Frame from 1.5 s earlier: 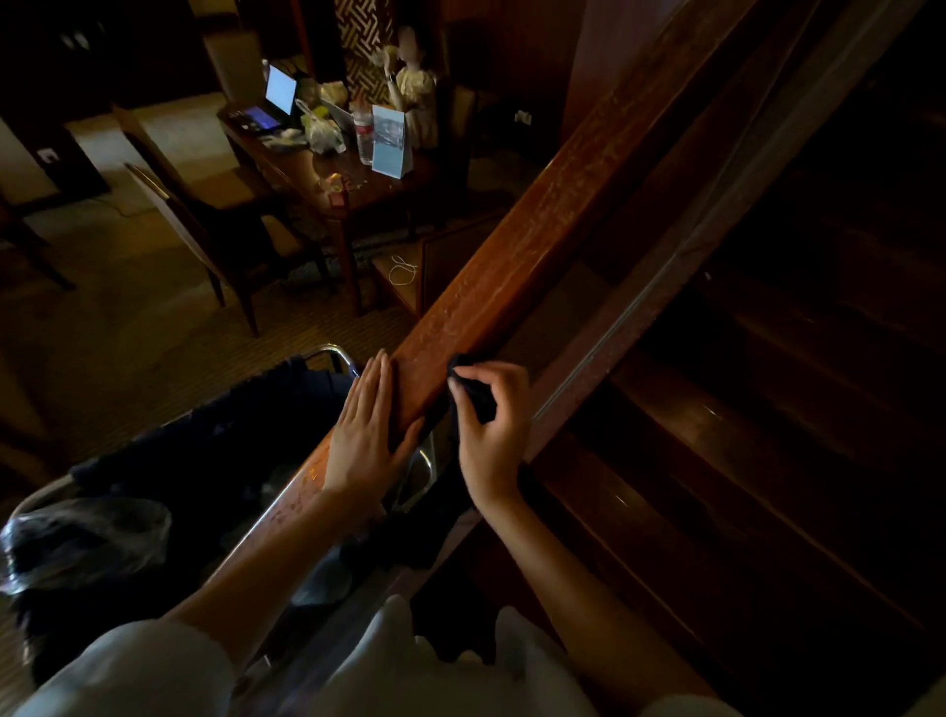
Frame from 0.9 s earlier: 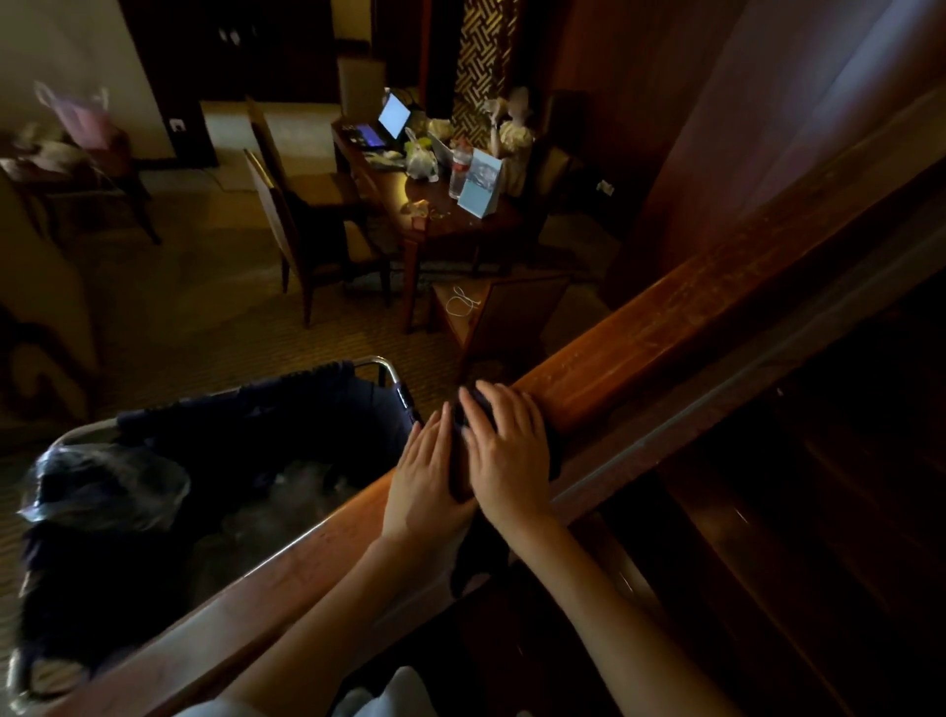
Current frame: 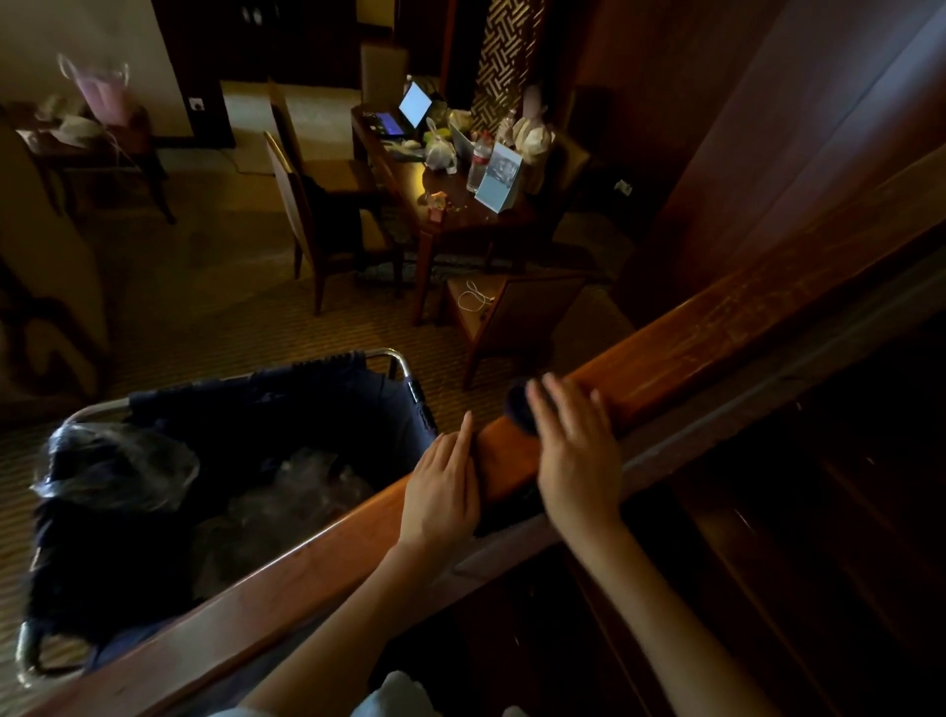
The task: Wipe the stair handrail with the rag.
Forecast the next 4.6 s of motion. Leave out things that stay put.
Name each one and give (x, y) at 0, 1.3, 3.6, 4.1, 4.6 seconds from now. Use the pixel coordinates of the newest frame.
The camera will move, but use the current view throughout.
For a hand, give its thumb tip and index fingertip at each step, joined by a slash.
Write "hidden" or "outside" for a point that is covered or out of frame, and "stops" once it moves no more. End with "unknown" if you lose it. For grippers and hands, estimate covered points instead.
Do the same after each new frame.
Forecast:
dark blue rag: (529, 417) (511, 430) hidden hidden (533, 312)
right hand: (561, 429)/(545, 384) (524, 433)/(518, 395) unknown

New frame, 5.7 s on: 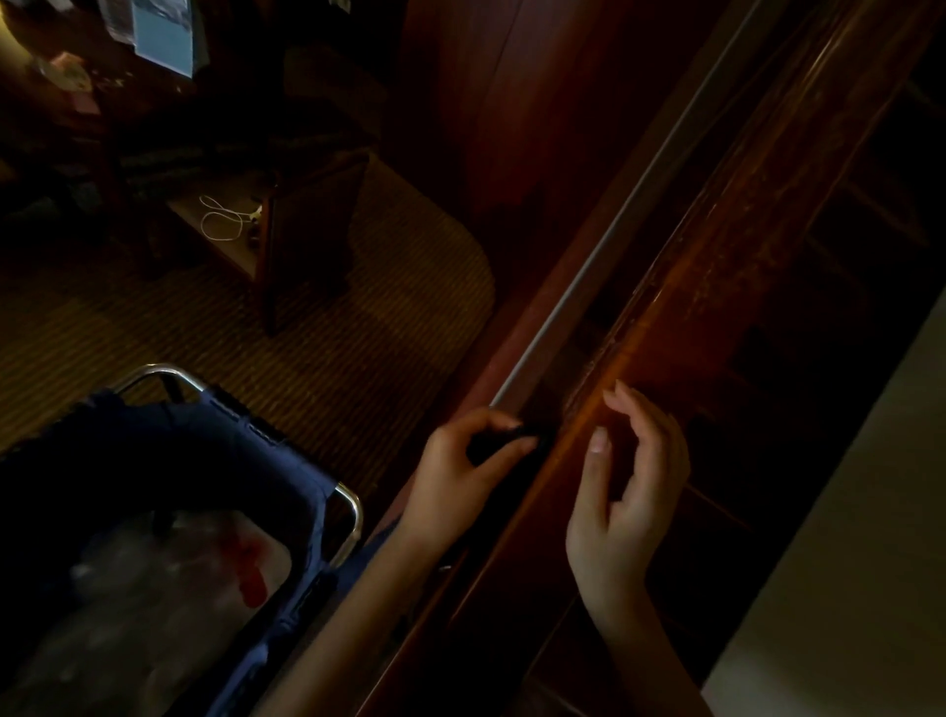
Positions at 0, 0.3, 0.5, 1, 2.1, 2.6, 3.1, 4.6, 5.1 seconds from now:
dark blue rag: (500, 466) (505, 459) (473, 502) (619, 281) (501, 468) (623, 309) (583, 352) (590, 575) (751, 511)
left hand: (531, 437)/(533, 432) (527, 429)/(543, 423) (500, 473)/(516, 464) (636, 263)/(647, 266) (529, 440)/(531, 428) (624, 283)/(645, 280) (598, 323)/(621, 323) (620, 558)/(624, 544) (789, 498)/(771, 451)
right hand: (604, 434)/(616, 397) (602, 432)/(614, 393) (602, 429)/(611, 391) (622, 422)/(641, 383) (624, 418)/(668, 378) (653, 426)/(680, 382) (656, 425)/(675, 382) (670, 433)/(678, 387) (691, 546)/(705, 476)

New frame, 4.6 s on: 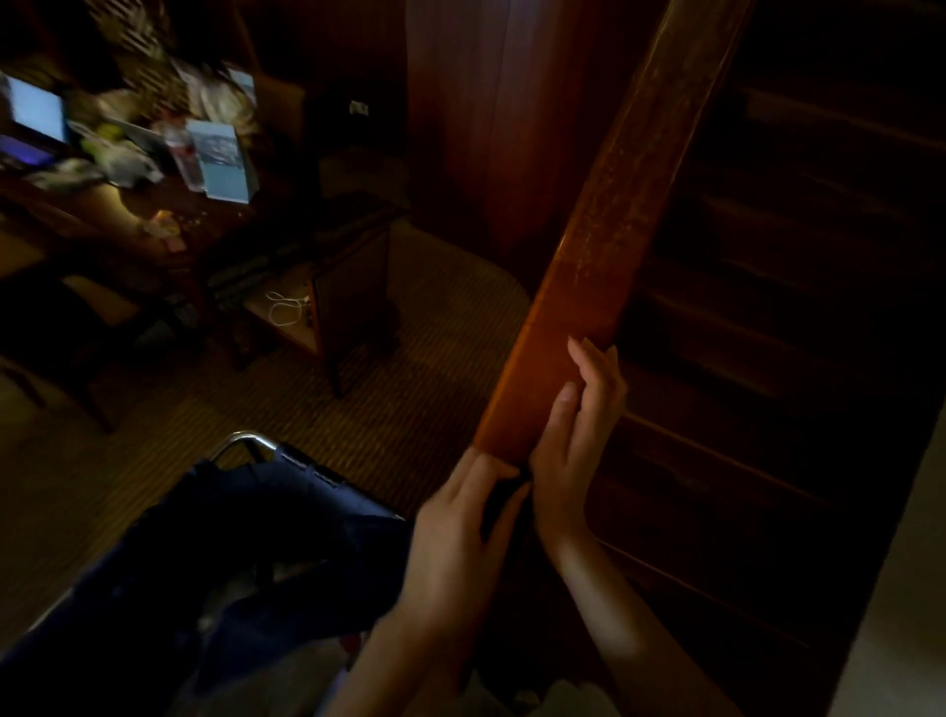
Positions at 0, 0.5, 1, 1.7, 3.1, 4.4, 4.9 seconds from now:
dark blue rag: (500, 510) (609, 428) (644, 323) (582, 329) (588, 228) hidden hidden
left hand: (523, 493)/(530, 482) (601, 401)/(610, 373) (611, 372)/(527, 291) (580, 355)/(507, 324) (581, 306)/(521, 285) unknown
right hand: (571, 385)/(575, 346) (562, 466)/(591, 412) (623, 342)/(674, 288) (591, 361)/(557, 321) (604, 229)/(565, 208) unknown

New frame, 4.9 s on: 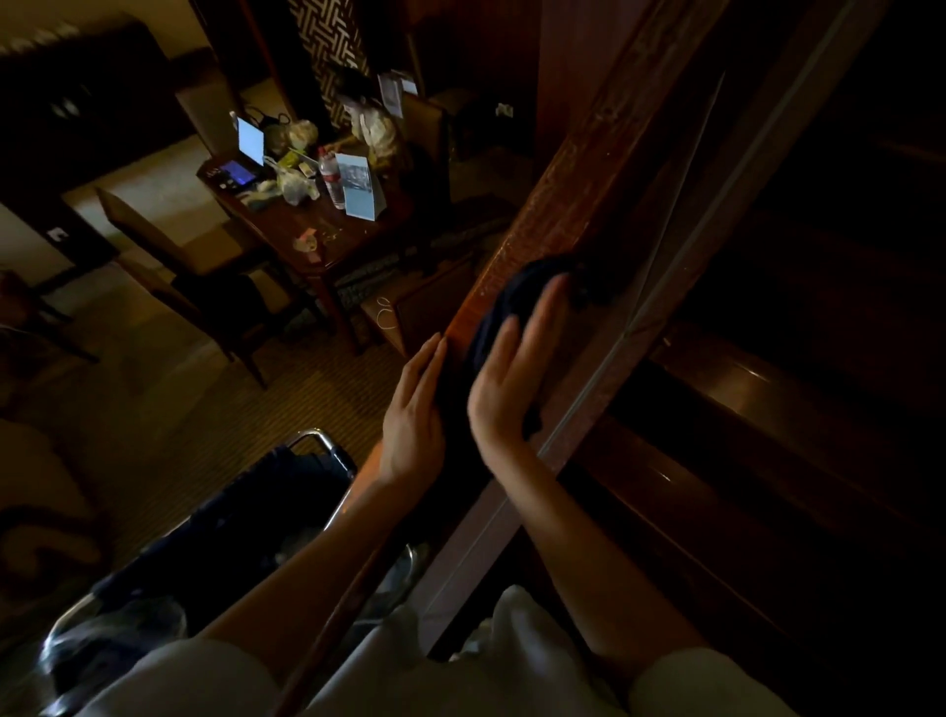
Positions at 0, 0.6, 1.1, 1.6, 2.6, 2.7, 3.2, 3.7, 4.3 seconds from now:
dark blue rag: hidden (504, 472) (537, 393) (527, 418) (505, 447) (550, 382) (471, 502) (605, 294) (444, 542)

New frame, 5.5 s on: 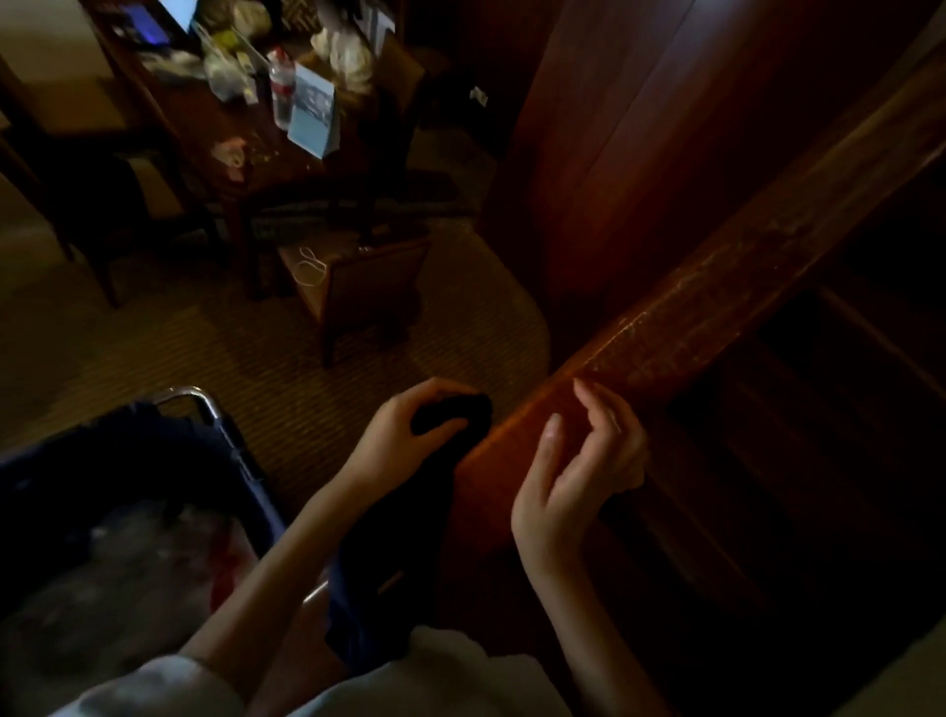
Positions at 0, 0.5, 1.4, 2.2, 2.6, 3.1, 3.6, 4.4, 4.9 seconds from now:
dark blue rag: (414, 480) (456, 403) (450, 435) (452, 432) (582, 330) (429, 449) (577, 342) (494, 403) (629, 303)
left hand: (462, 417)/(476, 387) (489, 399)/(506, 382) (478, 423)/(490, 412) (482, 418)/(498, 415) (614, 307)/(625, 303) (466, 433)/(483, 429) (591, 327)/(599, 323) (485, 424)/(510, 387) (598, 315)/(625, 280)
right hand: (556, 415)/(573, 386) (560, 420)/(578, 389) (553, 420)/(542, 401) (536, 414)/(533, 405) (537, 412)/(528, 406) (536, 411)/(531, 397) (543, 413)/(536, 407) (557, 423)/(555, 405) (564, 430)/(571, 399)

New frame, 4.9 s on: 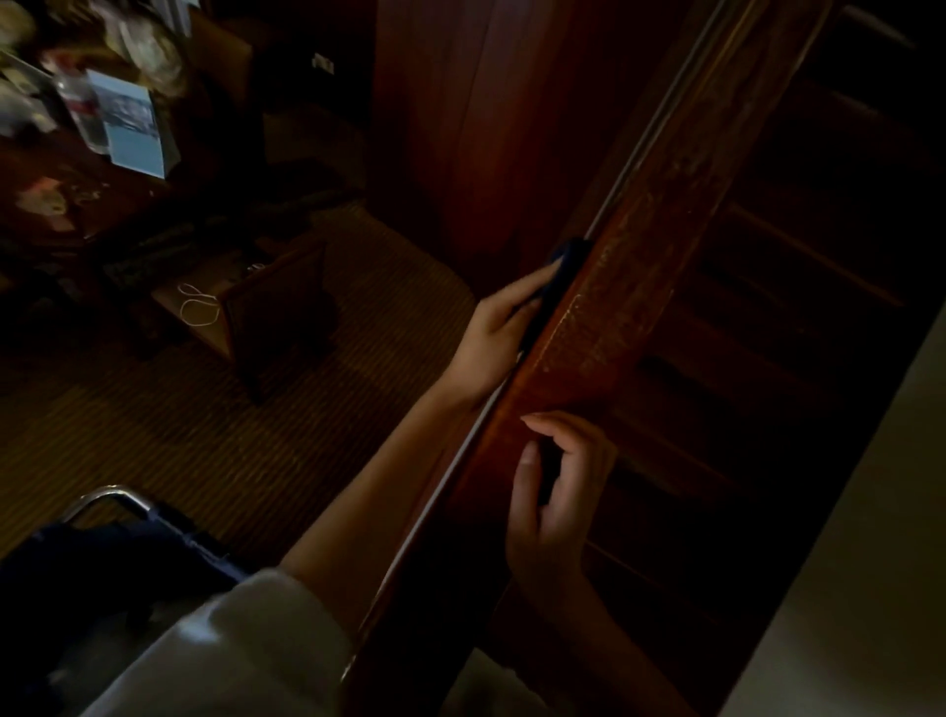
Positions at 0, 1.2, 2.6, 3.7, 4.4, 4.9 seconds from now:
dark blue rag: (556, 284) (392, 498) (528, 306) (585, 516) (582, 328) (590, 304)
left hand: (529, 305)/(544, 260) (432, 452)/(447, 448) (551, 281)/(558, 274) (577, 494)/(584, 410) (479, 461)/(463, 419) (477, 458)/(461, 425)
right hand: (533, 444)/(532, 412) (528, 441)/(516, 412) (533, 447)/(518, 415) (587, 494)/(629, 413) (569, 352)/(555, 316) (585, 329)/(597, 282)

